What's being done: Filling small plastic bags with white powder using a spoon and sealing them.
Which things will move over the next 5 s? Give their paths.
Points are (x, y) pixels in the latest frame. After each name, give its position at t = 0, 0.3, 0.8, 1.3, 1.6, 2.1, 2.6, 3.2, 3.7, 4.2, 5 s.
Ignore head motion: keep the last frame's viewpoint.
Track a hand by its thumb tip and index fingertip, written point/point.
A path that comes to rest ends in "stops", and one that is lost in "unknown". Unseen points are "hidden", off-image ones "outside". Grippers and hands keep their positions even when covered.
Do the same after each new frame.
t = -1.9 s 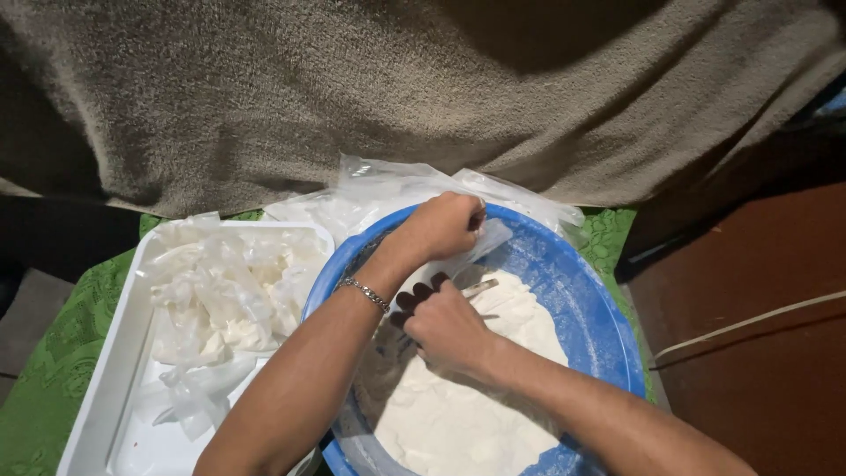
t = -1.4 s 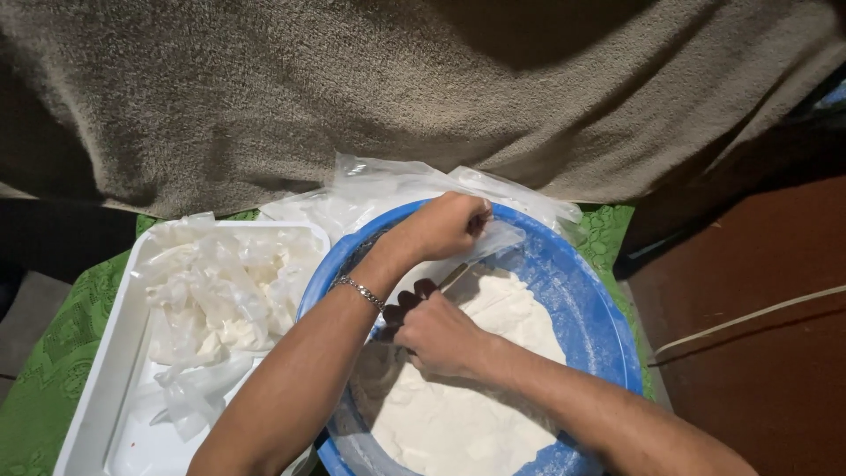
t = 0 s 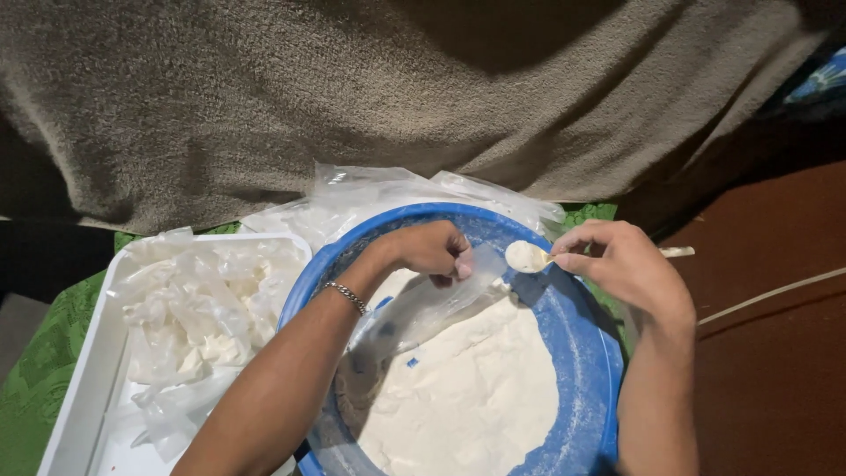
gold metal spoon: (547, 258) (546, 257) (542, 261) (531, 273) (533, 270) (526, 266) (513, 257) (505, 223) (472, 292) (484, 310) (484, 310)
small clear plastic bag: (430, 304) (431, 302) (428, 302) (427, 301) (428, 298) (428, 301) (426, 289) (422, 275) (421, 258) (444, 230) (479, 206)
left hand: (459, 277)/(467, 275) (454, 277)/(464, 272) (451, 278)/(464, 272) (466, 271)/(471, 270) (471, 268)/(471, 266) (476, 274)/(477, 269) (477, 245)/(477, 248) (468, 227)/(472, 233) (455, 194)/(466, 191) (462, 166)/(477, 158) (476, 183)/(476, 172)
right hand: (557, 261)/(552, 254) (556, 261)/(550, 252) (552, 263)/(543, 255) (539, 273)/(530, 266) (543, 271)/(533, 264) (535, 269)/(530, 262) (518, 262)/(518, 254) (529, 232)/(522, 238) (487, 290)/(484, 284) (482, 216)/(498, 201) (503, 207)/(504, 203)

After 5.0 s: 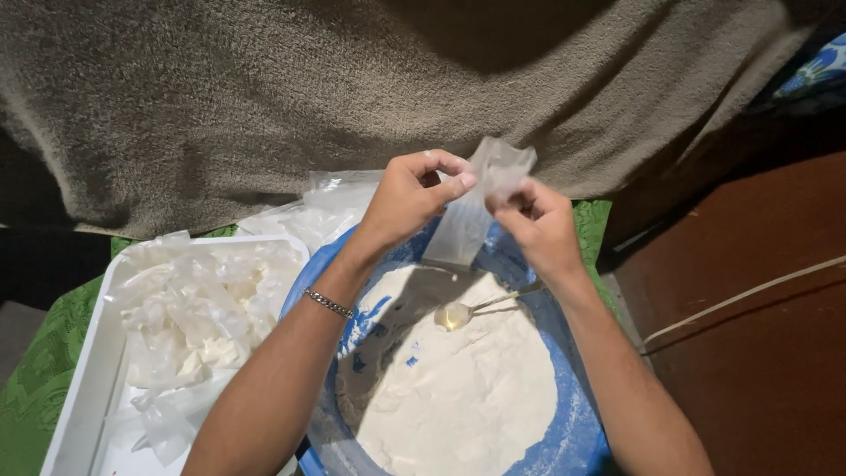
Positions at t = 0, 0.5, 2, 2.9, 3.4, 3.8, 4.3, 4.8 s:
small clear plastic bag: (473, 205) (465, 211) (494, 194) (463, 228) (467, 222) (465, 229) (480, 245) (463, 271)
left hand: (469, 181)/(469, 170) (459, 227)/(445, 216) (483, 210)/(486, 195) (453, 224)/(457, 222) (469, 212)/(466, 219) (461, 225)/(475, 196) (485, 231)/(497, 206) (466, 264)/(464, 255)
right hand: (496, 205)/(498, 201) (470, 222)/(478, 225) (508, 186)/(516, 208) (467, 242)/(461, 224) (477, 224)/(471, 224) (483, 213)/(479, 211) (486, 225)/(481, 224) (481, 243)/(488, 256)

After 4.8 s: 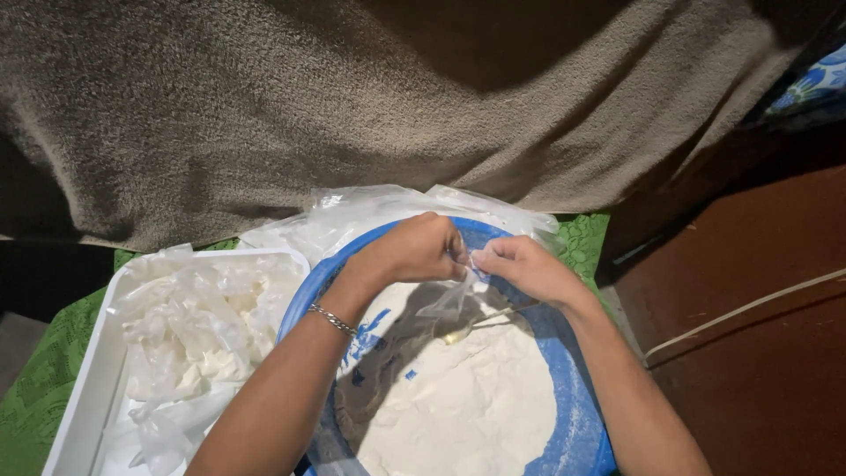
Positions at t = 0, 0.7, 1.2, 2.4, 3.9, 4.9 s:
small clear plastic bag: (463, 284) (463, 255) (460, 250) (475, 244) (453, 205) (238, 281)
left hand: (466, 277)/(464, 269) (450, 251)/(448, 261) (469, 253)/(464, 256) (482, 240)/(484, 221) (442, 202)/(446, 190) (256, 287)/(260, 271)
right hand: (481, 257)/(488, 270) (464, 251)/(472, 263) (448, 280)/(455, 296) (480, 234)/(485, 240) (473, 236)/(477, 215) (454, 252)/(490, 271)

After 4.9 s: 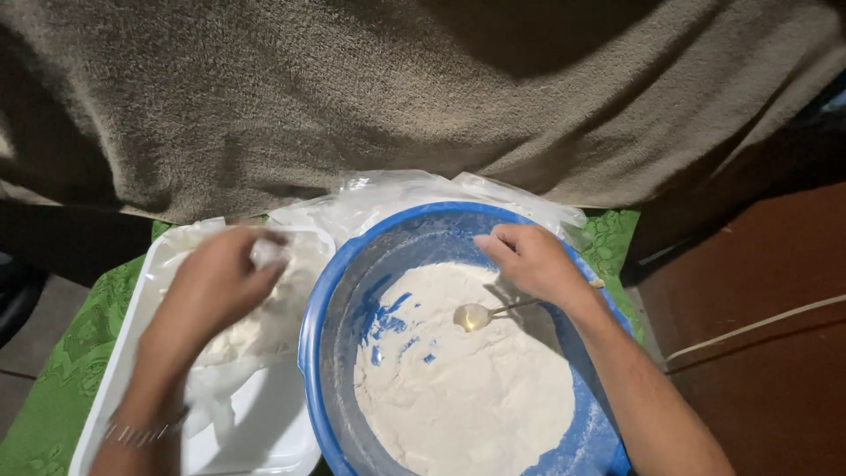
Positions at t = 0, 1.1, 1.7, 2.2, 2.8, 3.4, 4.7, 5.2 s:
gold metal spoon: (498, 311) (498, 311) (498, 311) (498, 311) (507, 291) (478, 309) (549, 257) (544, 257)
small clear plastic bag: hidden (506, 194) (528, 179) (520, 205) (442, 252) (441, 265) (438, 278) (438, 279)
left hand: (286, 260)/(289, 245) (489, 206)/(496, 210) (532, 172)/(534, 160) (533, 197)/(539, 191) (472, 225)/(471, 216) (469, 232)/(467, 218) (471, 258)/(468, 253) (465, 255)/(467, 258)
right hand: (479, 237)/(515, 259) (491, 215)/(510, 165) (517, 203)/(508, 226) (413, 300)/(430, 280) (520, 287)/(523, 290) (493, 300)/(506, 312) (571, 269)/(579, 273) (567, 266)/(573, 269)

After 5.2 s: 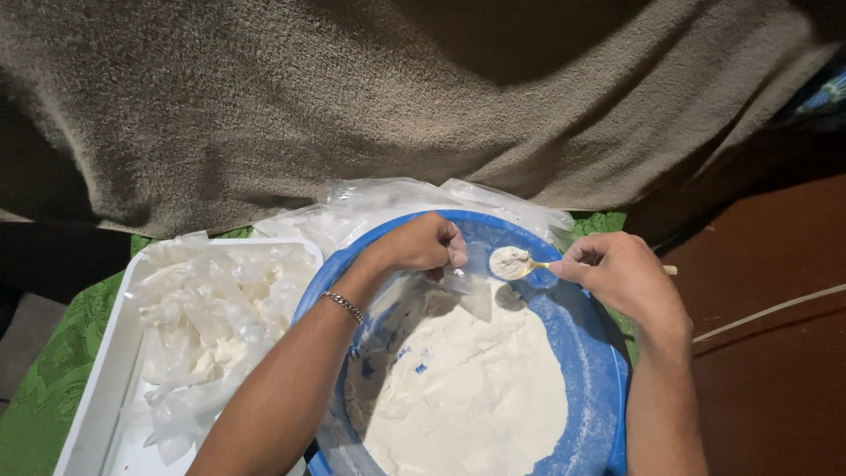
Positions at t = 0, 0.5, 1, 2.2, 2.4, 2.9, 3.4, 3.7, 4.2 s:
gold metal spoon: (535, 264) (532, 264) (532, 263) (526, 266) (522, 266) (507, 252) (528, 224) (515, 269) (488, 314)
small clear plastic bag: (430, 288) (430, 288) (429, 288) (431, 285) (432, 285) (431, 281) (423, 272) (425, 257) (448, 198)
left hand: (456, 263)/(458, 266) (456, 260)/(461, 264) (455, 271)/(460, 268) (468, 267)/(472, 264) (474, 266)/(478, 261) (475, 259)/(478, 244) (465, 232)/(471, 232) (468, 192)/(475, 193) (433, 139)/(458, 128)
right hand: (558, 273)/(564, 276) (556, 272)/(563, 274) (556, 272)/(563, 273) (549, 274)/(555, 275) (542, 272)/(550, 274) (520, 254)/(534, 255) (542, 233)/(561, 235) (530, 267)/(543, 270) (512, 309)/(518, 309)

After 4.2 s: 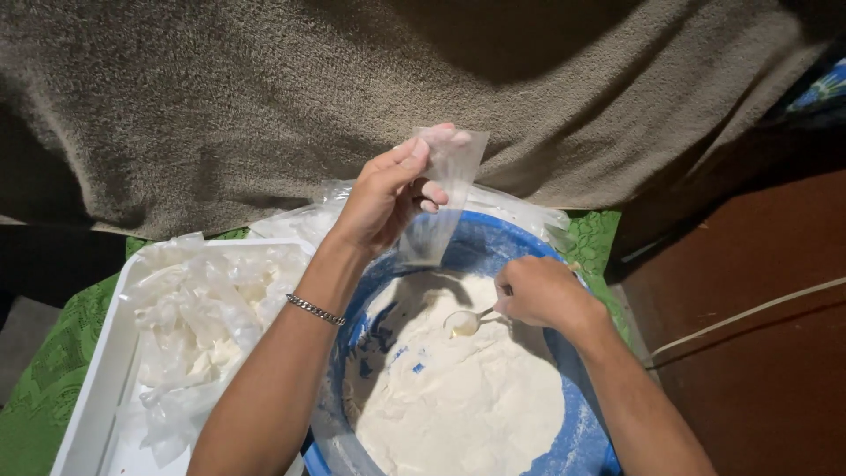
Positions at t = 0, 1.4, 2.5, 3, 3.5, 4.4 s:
small clear plastic bag: (443, 198) (478, 213) (479, 211) (466, 226) (465, 241) (466, 240)
left hand: (427, 140)/(452, 129) (467, 226)/(456, 221) (483, 222)/(482, 203) (446, 209)/(450, 200) (458, 237)/(460, 229) (458, 241)/(462, 235)
right hand: (508, 309)/(514, 309) (481, 226)/(482, 231) (490, 210)/(491, 212) (473, 242)/(490, 241) (470, 251)/(461, 229) (476, 240)/(469, 246)

